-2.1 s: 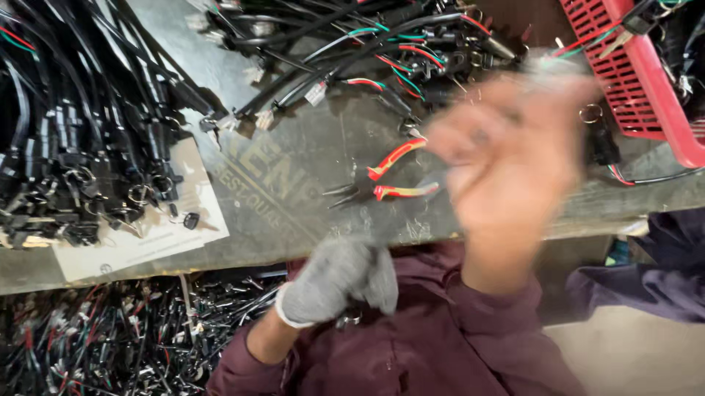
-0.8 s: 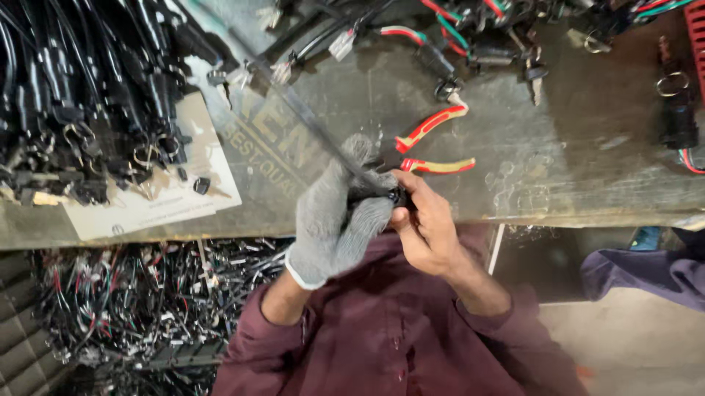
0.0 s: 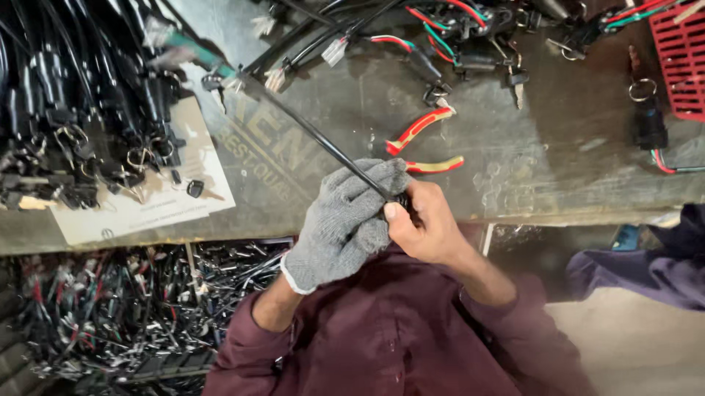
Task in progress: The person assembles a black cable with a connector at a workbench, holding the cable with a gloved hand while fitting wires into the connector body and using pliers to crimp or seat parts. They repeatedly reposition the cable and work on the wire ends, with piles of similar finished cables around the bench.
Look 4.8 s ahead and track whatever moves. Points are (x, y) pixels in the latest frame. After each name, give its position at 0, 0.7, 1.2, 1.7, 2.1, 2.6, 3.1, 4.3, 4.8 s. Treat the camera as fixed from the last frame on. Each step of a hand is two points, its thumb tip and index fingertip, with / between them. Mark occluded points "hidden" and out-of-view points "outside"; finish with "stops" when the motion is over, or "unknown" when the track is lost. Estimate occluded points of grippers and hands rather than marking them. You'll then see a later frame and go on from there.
red and yellow pliers: (405, 152) (405, 152) (440, 154) (411, 202) (405, 207) (410, 211) (401, 221) (425, 140) (425, 140)
black cable with key switch: (325, 143) (338, 114) (414, 117) (460, 150) (420, 126) (438, 132) (470, 200) hidden hidden
left hand: (386, 228)/(393, 189) (373, 198)/(385, 164) (369, 211)/(377, 185) (401, 246)/(377, 172) (385, 236)/(367, 172) (370, 223)/(366, 184) (388, 280)/(404, 207) (379, 177)/(358, 116) (398, 181)/(409, 165)
right hand: (387, 211)/(370, 192) (386, 198)/(397, 162) (402, 183)/(421, 148) (375, 198)/(405, 187) (393, 209)/(406, 189) (405, 217)/(417, 200) (365, 226)/(393, 212) outside (531, 194)/(512, 185)

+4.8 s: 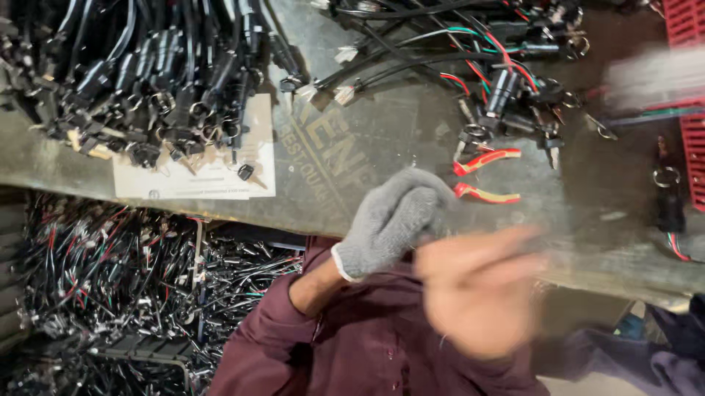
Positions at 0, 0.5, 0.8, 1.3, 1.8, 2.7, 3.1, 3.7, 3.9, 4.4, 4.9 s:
black cable with key switch: (529, 187) (389, 236) (382, 222) (386, 211) (376, 204) (520, 309) (384, 164) (319, 204) (320, 187) (364, 142) (352, 174)
left hand: (435, 211)/(448, 199) (381, 207)/(390, 190) (400, 231)/(404, 210) (393, 238)/(396, 201) (379, 230)/(375, 206) (475, 329)/(480, 308) (392, 208)/(412, 194) (416, 240)/(412, 184) (412, 232)/(418, 209) (406, 224)/(410, 196) (413, 240)/(422, 224)
right hand: (560, 249)/(544, 237) (396, 258)/(408, 256) outside outside outside outside/(678, 345) (421, 216)/(402, 186) (424, 230)/(420, 206) (418, 235)/(413, 205) (418, 221)/(412, 200) (412, 242)/(405, 244)

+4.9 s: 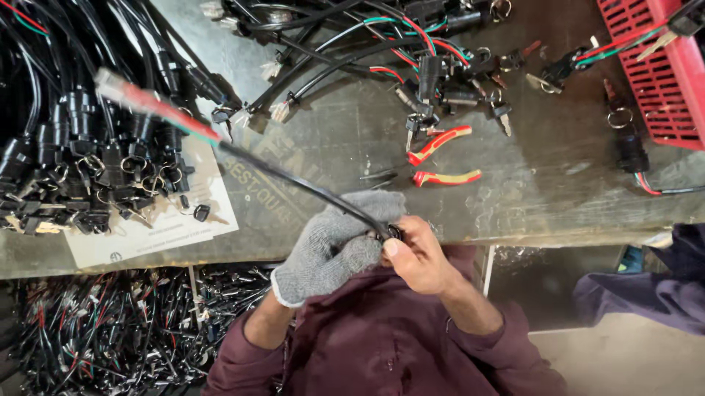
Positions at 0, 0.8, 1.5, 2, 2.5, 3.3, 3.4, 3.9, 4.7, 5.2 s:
red and yellow pliers: (420, 168) (420, 168) (457, 178) (401, 220) (402, 232) (397, 238) (395, 242) (401, 239) (412, 172) (412, 172)
black cable with key switch: (308, 187) (376, 151) (394, 141) (427, 163) (425, 160) (435, 167) (467, 212) (439, 165) (190, 77) (190, 77)
black cable with key switch: (408, 20) (408, 20) (408, 20) (408, 20) (408, 20) (408, 20) (408, 20) (408, 20) (509, 55) (481, 160)
left hand: (381, 242)/(388, 222) (387, 242)/(391, 228) (362, 229)/(378, 213) (370, 263)/(357, 212) (376, 259)/(361, 205) (382, 271)/(377, 206) (388, 297)/(394, 228) (376, 257)/(356, 195) (362, 209)/(345, 146) (361, 241)/(373, 221)
right hand: (387, 239)/(382, 243) (383, 240)/(370, 215) (408, 207)/(424, 178) (383, 217)/(400, 201) (390, 231)/(395, 210) (380, 236)/(394, 216) (370, 244)/(390, 226) (390, 239)/(404, 223) (452, 92)/(491, 78) (376, 234)/(355, 241)

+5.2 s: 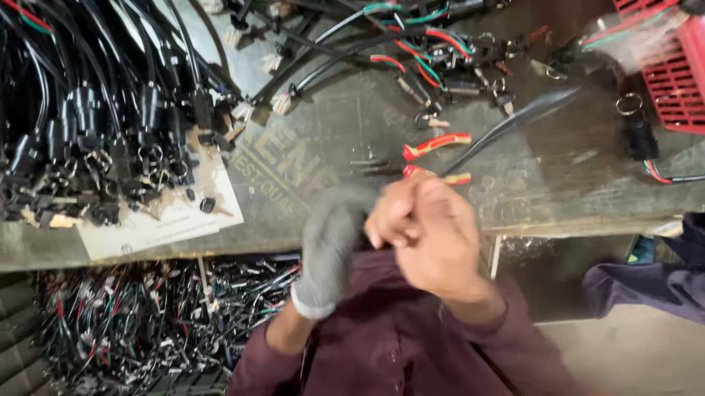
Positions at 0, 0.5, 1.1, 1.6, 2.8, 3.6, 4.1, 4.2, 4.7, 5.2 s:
black cable with key switch: (479, 145) (355, 226) (456, 293) (317, 191) (330, 150) (356, 149) (366, 93) (371, 93) (371, 91) (376, 96)
left hand: (363, 231)/(375, 212) (265, 251)/(313, 242) (435, 302)/(439, 285) (338, 188)/(342, 172) (385, 216)/(368, 171) (401, 224)/(415, 199) (352, 183)/(381, 163) (355, 186)/(385, 161) (358, 190)/(383, 166) (359, 190)/(385, 165)
right hand: (377, 223)/(356, 230) (358, 253)/(354, 226) (622, 361)/(571, 331) (376, 203)/(381, 170) (397, 213)/(387, 210) (418, 221)/(426, 196) (660, 267)/(684, 255) (660, 273)/(670, 257) (647, 297)/(651, 294) (699, 298)/(683, 297)

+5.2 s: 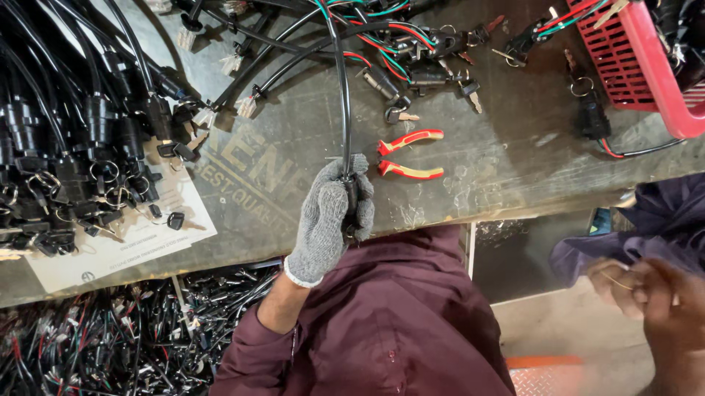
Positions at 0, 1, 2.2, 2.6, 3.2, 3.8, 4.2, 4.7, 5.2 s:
black cable with key switch: (344, 93) (346, 96) (346, 95) (345, 92) (346, 87) (347, 92) (347, 98) (347, 98) (354, 115)
left hand: (334, 191)/(358, 163) (339, 190)/(358, 165) (341, 190)/(359, 165) (341, 188)/(359, 165) (343, 189)/(361, 164) (343, 188)/(361, 165) (339, 190)/(359, 163) (340, 194)/(358, 164) (341, 207)/(353, 196)
right hand: (654, 262)/(640, 262) (431, 226)/(424, 220) (450, 185)/(442, 178) (434, 190)/(435, 181) (436, 201)/(427, 192) (447, 225)/(442, 205) (522, 394)/(502, 385) outside (482, 201)/(484, 136)

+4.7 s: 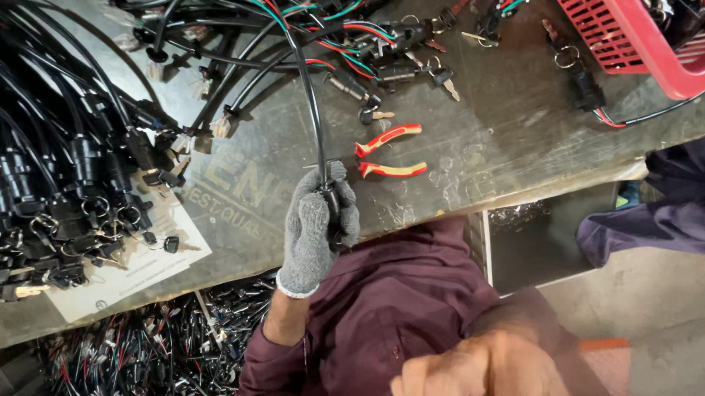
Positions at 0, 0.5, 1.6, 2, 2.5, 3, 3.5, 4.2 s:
red and yellow pliers: (367, 160) (367, 160) (369, 210) (361, 222) (369, 223) (384, 229) (376, 215) (373, 218)
black cable with key switch: (312, 105) (323, 121) (385, 147) (364, 142) (387, 144) (409, 142) (400, 143) (434, 157)
left hand: (315, 202)/(336, 168) (321, 214)/(334, 201) (312, 236)/(327, 206) (354, 259)/(315, 214) (359, 260)/(322, 220) (338, 245)/(322, 211) (350, 251)/(321, 199) (368, 287)/(358, 220)
right hand: outside (457, 193)/(454, 124) (356, 213)/(365, 195) (342, 222)/(343, 206) (341, 223)/(357, 211) (373, 239)/(380, 218) (349, 212)/(371, 201) (343, 230)/(349, 211)

